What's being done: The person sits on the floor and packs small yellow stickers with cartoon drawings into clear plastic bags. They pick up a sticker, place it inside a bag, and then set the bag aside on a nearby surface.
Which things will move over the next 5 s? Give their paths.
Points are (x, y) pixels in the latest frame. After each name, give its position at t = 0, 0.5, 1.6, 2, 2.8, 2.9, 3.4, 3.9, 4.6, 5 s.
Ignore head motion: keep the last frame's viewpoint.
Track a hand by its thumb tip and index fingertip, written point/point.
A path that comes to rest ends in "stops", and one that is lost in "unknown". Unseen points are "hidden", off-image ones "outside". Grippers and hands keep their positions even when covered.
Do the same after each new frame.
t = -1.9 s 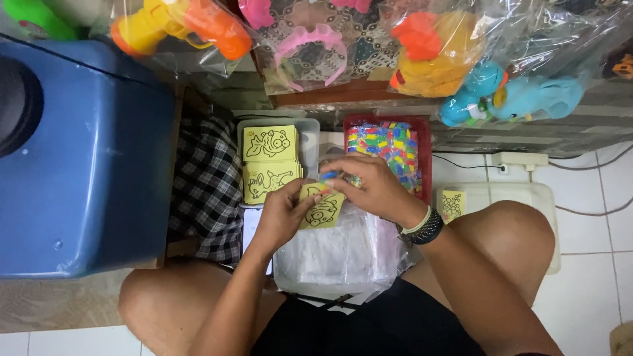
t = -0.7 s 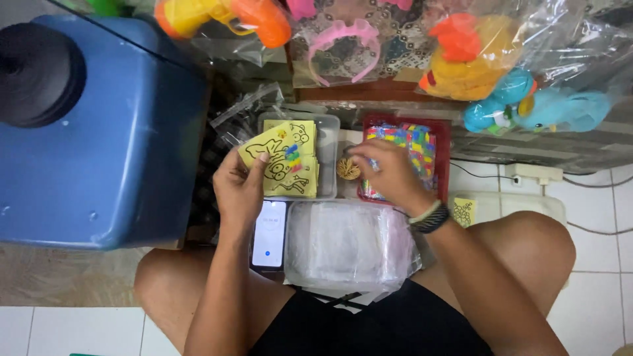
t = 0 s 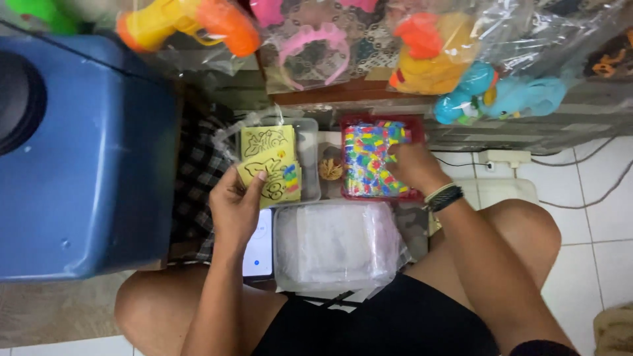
yellow fish sticker in clear bag: (269, 179) (280, 182) (276, 179) (283, 178) (286, 178) (288, 178) (296, 186) (293, 184) stops
multicolored packet strip: (291, 179) (300, 182) (296, 179) (302, 180) (305, 182) (305, 183) (317, 190) (312, 187) stops
left hand: (264, 174)/(259, 172) (276, 176)/(271, 176) (273, 173)/(268, 173) (280, 173)/(276, 173) (284, 175)/(280, 177) (282, 175)/(280, 177) (294, 184)/(291, 181) (290, 182)/(287, 182) stops
right hand: (389, 167)/(390, 156) (383, 176)/(380, 164) (354, 172)/(350, 168) (344, 186)/(338, 181) (335, 178)/(334, 178) (335, 177)/(335, 177) (332, 172)/(329, 170) (333, 168)/(335, 166) (333, 166)/(334, 164) (340, 159)/(340, 156)

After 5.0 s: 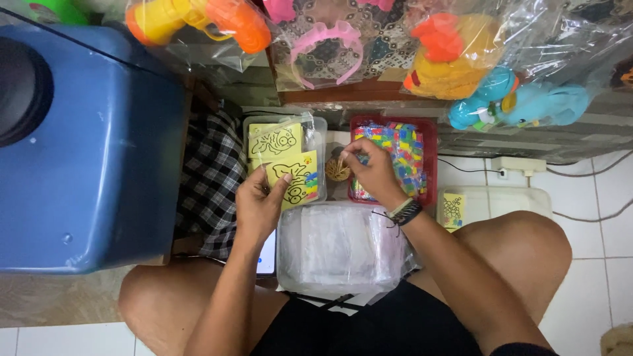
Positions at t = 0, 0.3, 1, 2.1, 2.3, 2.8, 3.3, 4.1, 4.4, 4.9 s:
yellow fish sticker in clear bag: (292, 180) (309, 183) (330, 199) (319, 186) (319, 187) (318, 190) (317, 195) (313, 191) (315, 192) (323, 190)
multicolored packet strip: (312, 184) (320, 188) (342, 206) (341, 188) (340, 190) (338, 192) (329, 200) (331, 196) (333, 196) (339, 193)
small wooden stick: (341, 160) (357, 151) (340, 174) hidden hidden hidden hidden hidden hidden hidden
left hand: (288, 178)/(286, 177) (302, 185)/(303, 175) (321, 200)/(322, 194) (308, 187)/(310, 174) (309, 189)/(310, 174) (310, 185)/(313, 175) (299, 175)/(313, 178) (301, 180)/(306, 168) (308, 187)/(310, 169) (307, 185)/(311, 173)
right hand: (344, 155)/(344, 152) (370, 142)/(373, 140) (341, 169)/(342, 165) (346, 169)/(338, 159) (343, 171)/(338, 173) (338, 172)/(338, 176) (334, 171)/(336, 186) (333, 179)/(329, 145) (337, 180)/(331, 167) (343, 181)/(337, 173)

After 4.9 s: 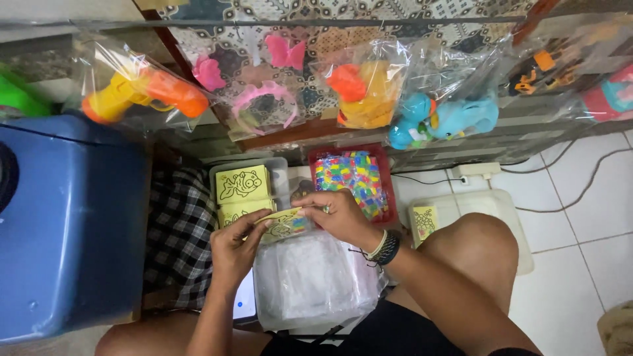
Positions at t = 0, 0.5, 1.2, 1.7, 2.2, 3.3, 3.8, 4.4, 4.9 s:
yellow fish sticker in clear bag: (285, 223) (284, 224) (285, 224) (284, 224) (275, 224) (279, 223) (314, 204) (520, 200) (460, 265)
multicolored packet strip: (300, 223) (300, 223) (301, 224) (297, 224) (293, 223) (294, 216) (325, 196) (531, 219) hidden
left hand: (270, 221)/(270, 210) (267, 224)/(262, 212) (265, 223)/(262, 212) (265, 223)/(258, 215) (262, 215)/(260, 212) (245, 228)/(241, 228) (247, 248)/(246, 243) (263, 280)/(269, 253) (261, 287)/(260, 255)
right hand: (302, 212)/(295, 205) (303, 215)/(295, 205) (305, 215)/(296, 206) (301, 211)/(293, 205) (292, 205)/(292, 203) (299, 204)/(298, 198) (326, 189)/(323, 181) (547, 211)/(556, 204) (473, 266)/(474, 263)

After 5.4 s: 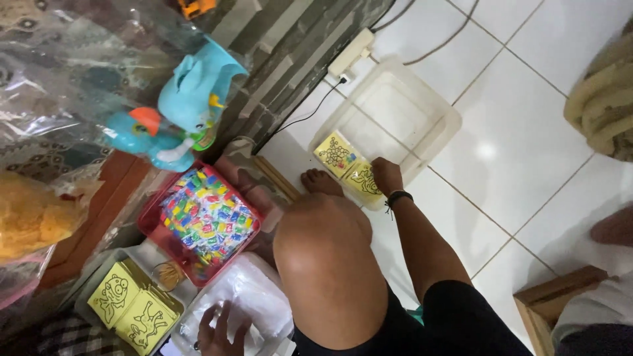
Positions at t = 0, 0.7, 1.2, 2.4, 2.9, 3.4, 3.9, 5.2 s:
clear plastic bag: hidden hidden (195, 346) (121, 348) (113, 349) outside outside outside
left hand: (248, 325)/(229, 305) (240, 312)/(229, 301) (214, 339)/(221, 335) (131, 344)/(130, 334) (128, 352)/(125, 336) outside outside outside
right hand: (374, 169)/(372, 168) (335, 123)/(317, 105) outside/(175, 354) (108, 352)/(75, 336) (101, 350)/(93, 345) (159, 275)/(146, 264) (167, 287)/(137, 269) (138, 296)/(134, 299)

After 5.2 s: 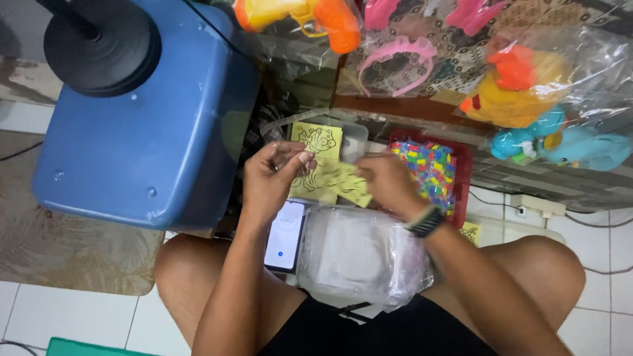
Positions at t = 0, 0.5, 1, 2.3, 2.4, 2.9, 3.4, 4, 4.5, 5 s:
yellow deer sticker: (344, 182) (441, 145) (420, 156) (367, 217) (378, 205) (352, 188) (356, 195) (390, 205) (388, 207) (361, 183)
clear plastic bag: (295, 133) (362, 193) (367, 203) (356, 210) (365, 200) (342, 177) (353, 183) (378, 197) (376, 197) (348, 170)
multicolored packet strip: hidden hidden hidden hidden hidden hidden (436, 170) (409, 195) (391, 203) (364, 183)
left hand: (306, 156)/(303, 147) (361, 198)/(361, 188) (366, 207)/(366, 196) (362, 203)/(362, 190) (360, 210)/(359, 199) (346, 193)/(340, 187) (347, 199)/(342, 187) (356, 210)/(362, 200) (363, 212)/(364, 203) (350, 190)/(347, 185)
right hand: (360, 173)/(353, 170) (424, 168)/(441, 139) (410, 170)/(437, 125) (370, 203)/(370, 198) (384, 187)/(383, 186) (412, 202)/(416, 181) (436, 173)/(434, 165) (410, 195)/(404, 195) (401, 190)/(393, 178) (430, 176)/(426, 158)

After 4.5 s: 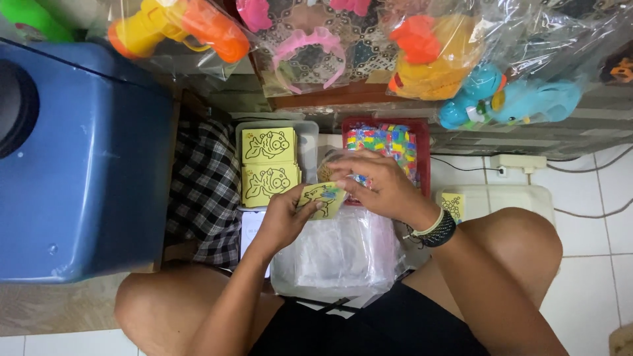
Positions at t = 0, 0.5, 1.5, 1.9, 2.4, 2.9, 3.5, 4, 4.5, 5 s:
yellow deer sticker: (320, 201) (297, 181) (278, 176) (279, 177) (281, 178) (279, 178) (285, 179) (319, 192) (320, 200) (310, 195)
clear plastic bag: (322, 191) (294, 168) (273, 162) (275, 162) (277, 161) (275, 163) (282, 164) (324, 180) (322, 190) (314, 179)
multicolored packet strip: (330, 195) (313, 178) (294, 174) (296, 176) (298, 176) (297, 176) (301, 180) (330, 192) (335, 201) (326, 198)
small wooden stick: hidden hidden hidden hidden hidden hidden (337, 164) (339, 161) (330, 178) hidden
left hand: (318, 207)/(318, 198) (300, 188)/(297, 184) (282, 178)/(277, 180) (283, 180)/(278, 181) (284, 180)/(280, 181) (284, 180)/(278, 182) (288, 182)/(285, 179) (311, 201)/(311, 195) (321, 206)/(319, 199) (311, 194)/(310, 191)
right hand: (338, 180)/(328, 170) (373, 158)/(366, 141) (376, 168)/(374, 156) (333, 184)/(330, 178) (333, 182)/(332, 183) (331, 184)/(331, 185) (361, 165)/(344, 163) (348, 155)/(344, 152) (331, 170)/(327, 159) (338, 153)/(345, 120)

